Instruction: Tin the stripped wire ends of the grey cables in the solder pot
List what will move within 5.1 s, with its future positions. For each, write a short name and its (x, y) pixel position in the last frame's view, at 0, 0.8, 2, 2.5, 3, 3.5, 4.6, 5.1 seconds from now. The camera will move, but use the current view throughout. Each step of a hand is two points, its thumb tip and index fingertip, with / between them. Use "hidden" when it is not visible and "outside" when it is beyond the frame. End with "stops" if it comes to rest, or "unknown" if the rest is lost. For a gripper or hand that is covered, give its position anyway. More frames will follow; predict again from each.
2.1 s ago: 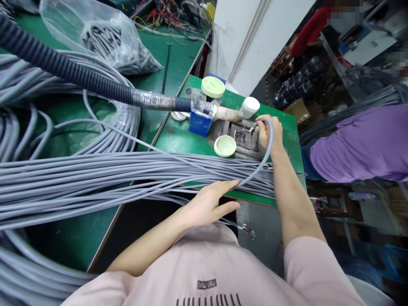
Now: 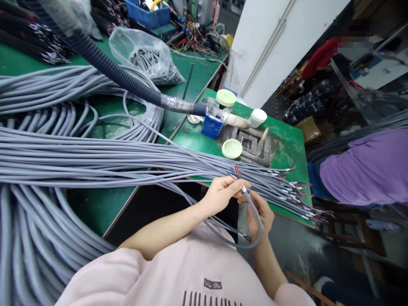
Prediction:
grey cable with stripped ends: (259, 236) (252, 228) (237, 227) (235, 226) (235, 226) (242, 224) (250, 191) (249, 191)
left hand: (247, 180)/(249, 189) (242, 178)/(248, 188) (229, 171)/(225, 169) (231, 171)/(226, 168) (231, 170)/(225, 171) (232, 175)/(227, 176) (230, 172)/(230, 171) (227, 172)/(227, 173)
right hand: (249, 203)/(248, 193) (246, 200)/(237, 207) (230, 187)/(222, 191) (226, 187)/(218, 191) (226, 187)/(218, 191) (232, 184)/(229, 187) (239, 146)/(242, 152) (233, 146)/(233, 150)

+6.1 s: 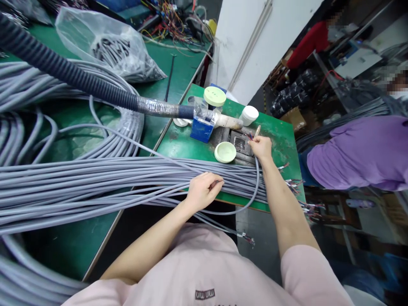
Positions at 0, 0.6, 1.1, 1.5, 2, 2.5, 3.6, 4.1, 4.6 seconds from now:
grey cable with stripped ends: (256, 190) (256, 192) (255, 206) (248, 237) (248, 243) (253, 243) (222, 226) hidden hidden
grey cable with stripped ends: (145, 148) (145, 148) (145, 148) (145, 148) (145, 148) (145, 148) (145, 148) (156, 167) (155, 165)
left hand: (222, 182)/(223, 182) (222, 182)/(223, 183) (225, 184)/(225, 182) (232, 186)/(224, 190) (237, 191)/(224, 199) (248, 201)/(233, 206) (246, 187)/(243, 184) (253, 218)/(254, 205) (254, 215)/(248, 214)
right hand: (249, 142)/(250, 145) (249, 141)/(251, 145) (245, 168)/(240, 166) (225, 191)/(225, 169) (227, 200)/(226, 175) (236, 208)/(235, 183) (241, 217)/(231, 206) (262, 220)/(253, 211) (244, 220)/(240, 226)

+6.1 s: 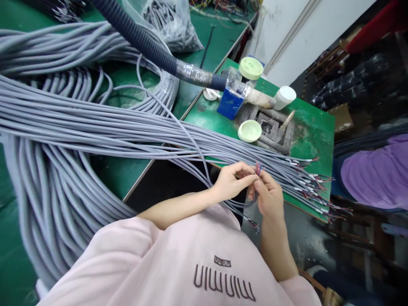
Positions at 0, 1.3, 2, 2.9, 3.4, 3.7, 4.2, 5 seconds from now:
grey cable with stripped ends: (187, 133) (179, 133) (181, 136) (177, 138) (176, 137) (176, 137) (177, 135) (181, 132)
left hand: (263, 176)/(252, 176) (241, 160)/(238, 159) (240, 161)/(238, 159) (240, 159)/(239, 157) (240, 159)/(239, 157) (240, 159)/(239, 158) (240, 160)/(238, 158) (260, 156)/(253, 156)
right hand: (253, 180)/(249, 168) (252, 128)/(252, 133) (276, 122)/(276, 126) (275, 126)/(275, 129) (275, 126)/(274, 128) (275, 126)/(274, 127) (284, 123)/(284, 130) (259, 151)/(258, 161)

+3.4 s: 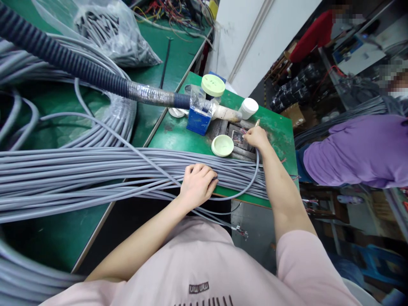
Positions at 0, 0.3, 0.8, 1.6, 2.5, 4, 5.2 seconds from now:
grey cable with stripped ends: (147, 159) (146, 159) (146, 159) (150, 165) (152, 167) (147, 164) (144, 161)
left hand: (217, 179)/(216, 177) (217, 179)/(216, 177) (217, 180)/(216, 177) (234, 180)/(228, 177) (244, 196)/(246, 195) (222, 182)/(224, 190) (225, 209)/(228, 209)
right hand: (245, 136)/(245, 138) (245, 136)/(245, 137) (252, 136)/(253, 142) (233, 175)/(233, 183) (243, 198)/(239, 186) (223, 205)/(213, 205) (236, 136)/(231, 139)

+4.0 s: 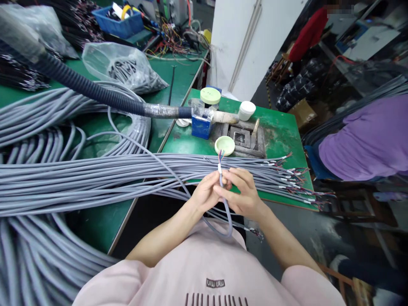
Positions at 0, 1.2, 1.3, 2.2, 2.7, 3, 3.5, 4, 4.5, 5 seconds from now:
grey cable with stripped ends: (159, 161) (161, 161) (161, 161) (169, 158) (165, 160) (159, 161) (159, 161) (161, 160) (158, 163) (159, 164)
left hand: (221, 172)/(225, 181) (224, 194)/(227, 193) (224, 193)/(226, 192) (218, 185)/(221, 184) (217, 181)/(222, 178) (221, 171)/(229, 167) (222, 179)/(229, 178) (237, 185)/(237, 188) (236, 184)/(233, 192) (236, 184)/(230, 194)
right hand: (225, 194)/(215, 192) (232, 134)/(229, 137) (233, 134)/(229, 137) (259, 118)/(255, 123) (264, 123)/(256, 124) (235, 196)/(226, 192) (234, 205)/(225, 206) (233, 195)/(231, 193) (232, 193)/(231, 203) (231, 195)/(227, 200)

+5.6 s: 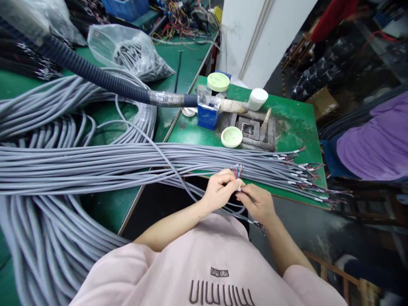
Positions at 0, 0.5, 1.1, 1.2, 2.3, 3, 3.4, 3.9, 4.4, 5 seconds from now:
grey cable with stripped ends: hidden hidden (269, 179) (266, 187) (250, 200) (252, 199) (249, 194) (250, 173) (248, 171) (252, 158)
left hand: (244, 180)/(241, 192) (233, 176)/(234, 172) (249, 182)/(246, 181) (250, 190)/(247, 188) (238, 165)/(235, 163) (245, 172)/(242, 174) (248, 170)/(242, 171) (227, 169)/(226, 162) stops
right hand: (238, 192)/(236, 196) (276, 226)/(276, 232) (299, 185)/(289, 170) (304, 182)/(291, 170) (247, 185)/(238, 187) (248, 179)/(239, 171) (248, 171)/(243, 167) (239, 133)/(241, 138) (230, 135)/(232, 138) (257, 121)/(258, 125)

